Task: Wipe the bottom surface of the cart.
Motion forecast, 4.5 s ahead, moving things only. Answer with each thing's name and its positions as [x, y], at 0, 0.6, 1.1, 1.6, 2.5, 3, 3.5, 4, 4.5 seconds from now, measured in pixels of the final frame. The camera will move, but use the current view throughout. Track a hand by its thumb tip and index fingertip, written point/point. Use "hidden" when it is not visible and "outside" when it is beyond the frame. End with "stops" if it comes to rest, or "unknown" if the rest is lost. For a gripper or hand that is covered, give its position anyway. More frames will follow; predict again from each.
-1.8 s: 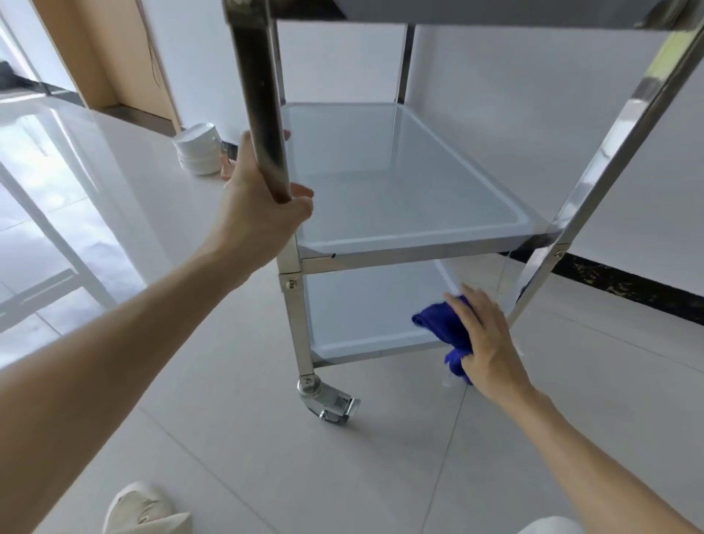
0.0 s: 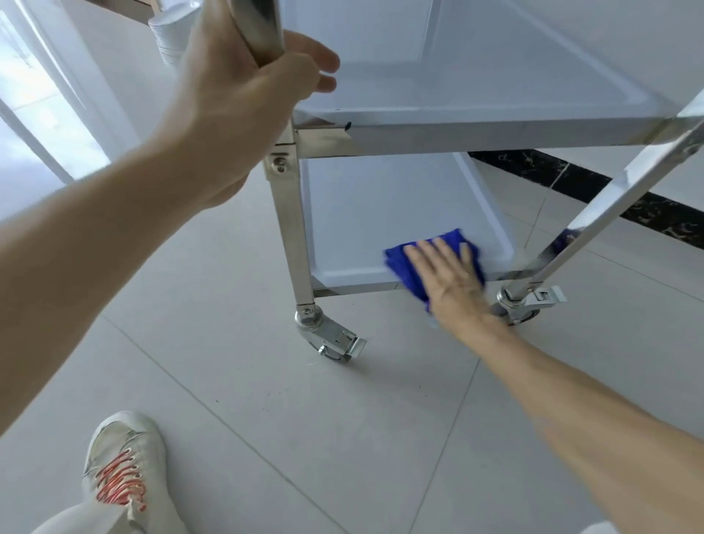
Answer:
blue cleaning cloth: [429, 262] [456, 259] [488, 298] outside hidden hidden hidden hidden outside
three-tier steel cart: hidden hidden [449, 13] outside outside hidden hidden hidden outside
right hand: [431, 295]/[416, 244] [479, 299]/[450, 239] [514, 302]/[469, 265] outside unknown

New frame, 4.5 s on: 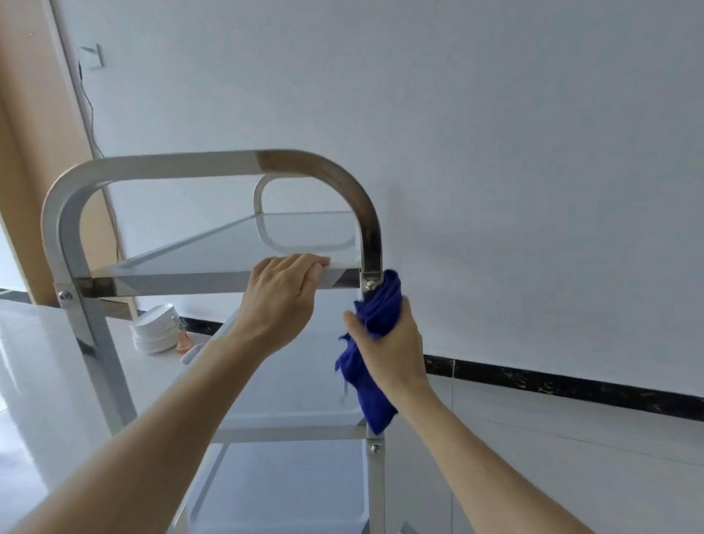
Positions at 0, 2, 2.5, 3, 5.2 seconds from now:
blue cleaning cloth: [371, 341] [354, 489] hidden hidden [341, 412]
three-tier steel cart: [280, 369] [269, 403] hidden hidden [254, 391]
left hand: [311, 260]/[327, 258] [359, 327]/[358, 326] unknown
right hand: [346, 316]/[368, 303] [350, 458]/[350, 442] unknown

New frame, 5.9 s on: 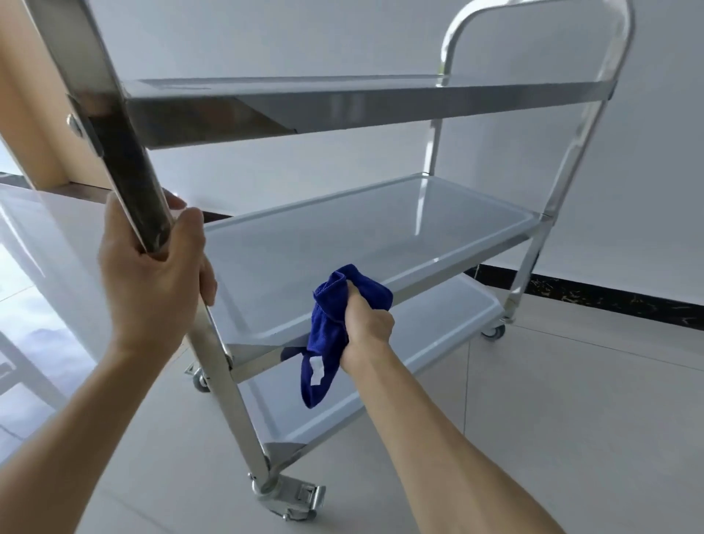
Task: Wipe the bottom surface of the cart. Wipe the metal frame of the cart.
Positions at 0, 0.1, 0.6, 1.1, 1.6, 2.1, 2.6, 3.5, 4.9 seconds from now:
blue cleaning cloth: [336, 319] [334, 322] [347, 340] [319, 295] [346, 306] [346, 123] [268, 98] [421, 119] [625, 112]
three-tier steel cart: [363, 248] [365, 248] [441, 258] [456, 272] [462, 276] [468, 252] [462, 227] [483, 228] [502, 242]
left hand: [187, 210]/[177, 212] [180, 206]/[170, 206] [205, 191]/[198, 187] [234, 181]/[223, 186] [215, 165]/[185, 104] [195, 157]/[193, 86] [153, 102]/[182, 55] outside [422, 24]/[416, 15]
right hand: [334, 284]/[345, 301] [332, 286]/[343, 303] [354, 293]/[354, 313] [300, 269]/[327, 232] [317, 335]/[299, 284] [322, 78]/outside [198, 169]/[200, 70] [359, 133]/[379, 71] [547, 125]/[562, 72]

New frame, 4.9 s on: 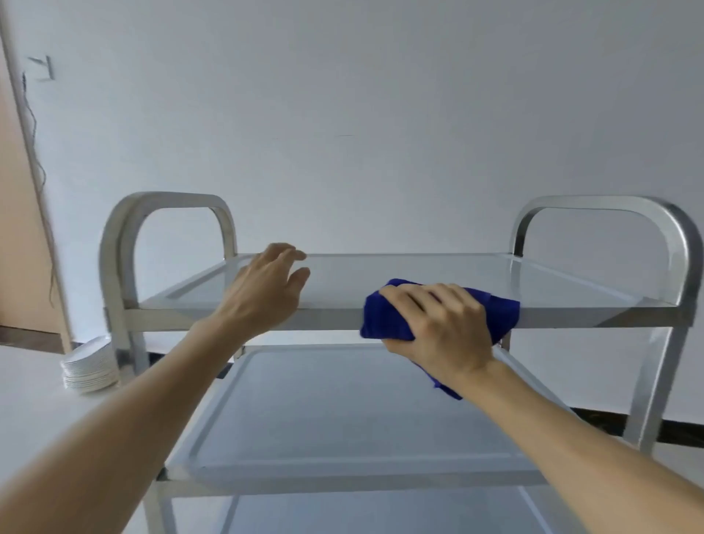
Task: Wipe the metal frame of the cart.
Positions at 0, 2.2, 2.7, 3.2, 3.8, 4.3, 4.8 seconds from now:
blue cleaning cloth: [435, 316] hidden [608, 322] hidden hidden [302, 324] [255, 488]
three-tier steel cart: [380, 407] hidden [384, 409] hidden hidden [364, 426] [350, 437]

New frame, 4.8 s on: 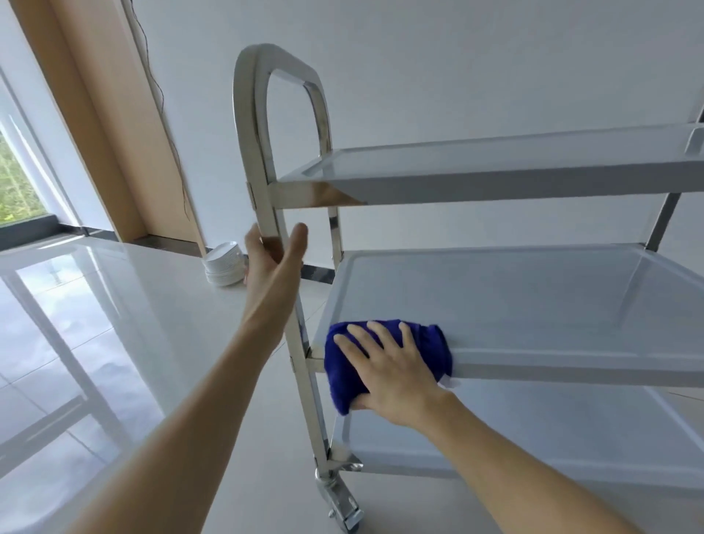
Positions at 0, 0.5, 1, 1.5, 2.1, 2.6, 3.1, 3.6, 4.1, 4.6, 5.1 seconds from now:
blue cleaning cloth: [385, 355] [363, 353] [481, 358] [411, 360] [609, 362] [591, 376] [694, 390] [599, 379] outside outside outside
three-tier steel cart: [506, 308] [508, 311] [509, 308] [513, 307] [491, 310] [463, 309] stops
left hand: [300, 223]/[284, 224] [296, 270]/[283, 279] [294, 276]/[283, 275] [299, 281]/[289, 280] [301, 278]/[280, 285] [415, 342]/[411, 317] [435, 335]/[429, 315] [412, 330]/[418, 318] [381, 335]/[390, 330] [587, 369]/[599, 343] [669, 433]/[696, 384]
right hand: [340, 392]/[340, 330] [303, 386]/[311, 328] [454, 387]/[440, 340] [366, 380]/[365, 338] [586, 389]/[565, 340] [553, 408]/[542, 355] [670, 423]/[640, 362] [553, 402]/[542, 350] outside outside outside

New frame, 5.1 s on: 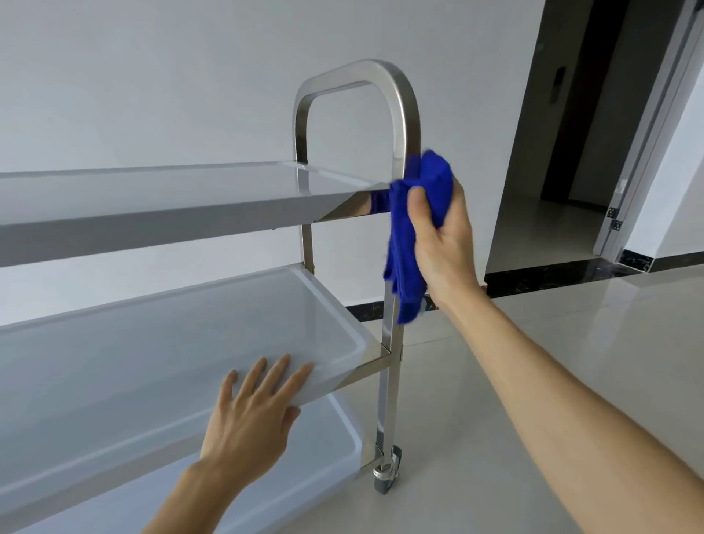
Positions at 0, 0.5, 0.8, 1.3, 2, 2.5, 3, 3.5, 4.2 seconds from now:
blue cleaning cloth: [415, 229] [393, 317] [399, 256] [391, 354] [383, 450] [388, 465] [367, 477] [334, 481] [339, 478]
left hand: [289, 433]/[300, 378] [285, 427]/[298, 376] [289, 422]/[300, 372] [304, 398]/[298, 368] [306, 405]/[299, 375] [302, 403]/[296, 376] outside/[226, 504] outside/[200, 527] outside/[195, 529]
right hand: [417, 187]/[427, 171] [372, 290]/[393, 276] [376, 213]/[404, 206] [374, 336]/[390, 318] [364, 425]/[382, 409] [368, 452]/[387, 428] [349, 480]/[351, 454] [316, 515]/[309, 461] [324, 509]/[316, 452]

